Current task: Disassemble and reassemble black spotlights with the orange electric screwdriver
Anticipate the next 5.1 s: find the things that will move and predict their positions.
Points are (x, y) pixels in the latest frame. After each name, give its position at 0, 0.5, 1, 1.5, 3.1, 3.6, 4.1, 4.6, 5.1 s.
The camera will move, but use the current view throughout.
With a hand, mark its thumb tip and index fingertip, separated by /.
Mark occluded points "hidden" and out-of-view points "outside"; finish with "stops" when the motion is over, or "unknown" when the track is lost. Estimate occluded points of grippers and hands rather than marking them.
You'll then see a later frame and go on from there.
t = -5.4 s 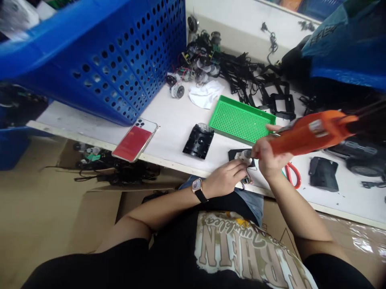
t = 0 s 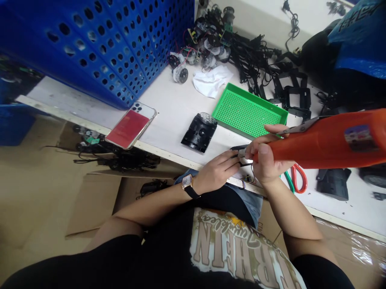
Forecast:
orange electric screwdriver: hidden hidden (302, 139) (379, 182) (358, 148) (364, 164) (373, 186) (345, 147) (321, 130)
white motor and lens assembly with wires: (244, 157) (244, 158) (242, 161) (251, 156) (252, 155) (253, 156) (253, 156) (247, 155) (246, 156)
black rectangular support block: (238, 151) (238, 151) (238, 151) (247, 156) stops
left hand: (234, 169)/(244, 167) (233, 170)/(245, 168) (233, 171)/(244, 169) (247, 171)/(248, 171) (248, 165)/(261, 160) (250, 162)/(260, 161) (250, 168)/(256, 166) (250, 160)/(252, 147) (248, 157)/(250, 150)

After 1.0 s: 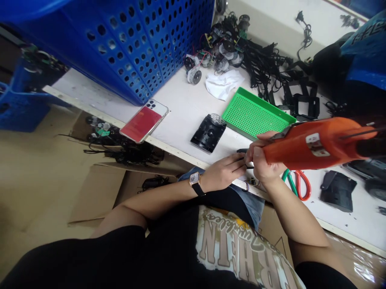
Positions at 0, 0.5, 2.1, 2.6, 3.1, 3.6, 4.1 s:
orange electric screwdriver: (311, 144) outside (367, 157) (373, 173) (381, 194) (355, 155) (331, 137)
white motor and lens assembly with wires: (248, 163) (258, 159) (259, 157) (260, 159) (260, 159) (254, 158) (252, 158)
black rectangular support block: (242, 153) (253, 158) stops
left hand: (238, 172)/(249, 171) (253, 172)/(254, 172) (254, 167)/(267, 163) (256, 165)/(266, 164) (256, 170)/(263, 169) (256, 162)/(259, 150) (254, 160)/(256, 153)
right hand: (248, 147)/(258, 138) (350, 177)/(359, 157) (295, 146)/(296, 138) unknown

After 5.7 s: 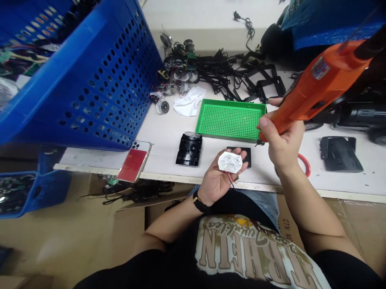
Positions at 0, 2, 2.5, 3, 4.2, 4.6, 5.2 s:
black spotlight housing half: (189, 149) (208, 155) (210, 159) (220, 155) (205, 152) (181, 149) (183, 150)
white motor and lens assembly with wires: (230, 162) hidden hidden (267, 153) (231, 164) (241, 156) (241, 155)
black power cord: hidden hidden hidden hidden (264, 145) (266, 150) (263, 161)
left hand: (231, 165)/(229, 152) (212, 155)/(215, 148) (204, 150)/(212, 149) (211, 147)/(217, 144) (197, 144)/(204, 141) (191, 148)/(183, 134) (236, 162)/(241, 153)

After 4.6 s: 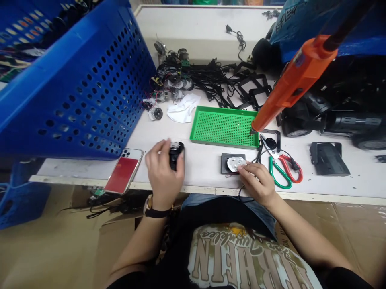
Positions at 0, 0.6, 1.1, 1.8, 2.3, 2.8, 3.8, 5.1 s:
orange electric screwdriver: (291, 83) (291, 83) (291, 83) (291, 83) (291, 83) (286, 72) (324, 111) (339, 125)
black perforated disc: hidden hidden hidden (241, 173) (232, 173) (218, 166) (232, 171) (234, 161)
black power cord: (261, 157) (259, 168) (248, 171) stops
left hand: (186, 156)/(177, 142) (232, 169)/(236, 161) (224, 167)/(227, 157) (245, 188)/(244, 162) (238, 183)/(238, 165) (224, 173)/(220, 157) (237, 181)/(235, 161) (241, 171)/(237, 153)
right hand: (242, 174)/(237, 167) (269, 151)/(267, 146) (276, 144)/(275, 144) (250, 182)/(249, 178) (249, 181)/(247, 176) (251, 99)/(264, 76) (290, 109)/(276, 105) (319, 115)/(309, 110)

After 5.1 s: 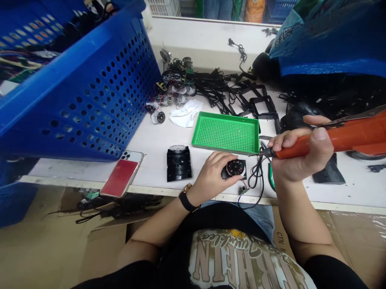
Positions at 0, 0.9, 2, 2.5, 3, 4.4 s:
orange electric screwdriver: (335, 136) (305, 142) (303, 142) (307, 144) hidden (300, 103)
white motor and lens assembly with wires: (234, 171) (236, 171) (236, 172) (236, 172) (228, 173) (252, 201)
black perforated disc: (235, 167) (238, 168) (238, 169) (235, 170) (228, 169) (256, 188)
left hand: (242, 177)/(238, 159) (244, 175)/(242, 163) (244, 174)/(241, 170) (247, 181)/(243, 159) (235, 182)/(230, 150) (188, 164)/(185, 159)
right hand: (318, 127)/(308, 122) (271, 143)/(268, 133) (253, 150)/(253, 143) (260, 145)/(258, 131) unknown

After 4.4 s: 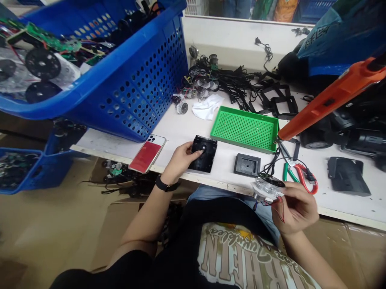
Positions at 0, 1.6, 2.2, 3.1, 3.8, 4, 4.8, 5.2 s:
black spotlight housing half: (203, 154) (252, 166) (250, 165) (248, 163) stops
white motor and lens assembly with wires: (267, 190) (250, 167) (248, 164) (245, 161) stops
left hand: (206, 152)/(203, 147) (238, 146)/(254, 145) (235, 148)/(256, 150) (235, 150)/(253, 155) stops
right hand: (274, 192)/(279, 193) (263, 165)/(265, 170) (259, 158)/(259, 163) (257, 157)/(258, 159) stops

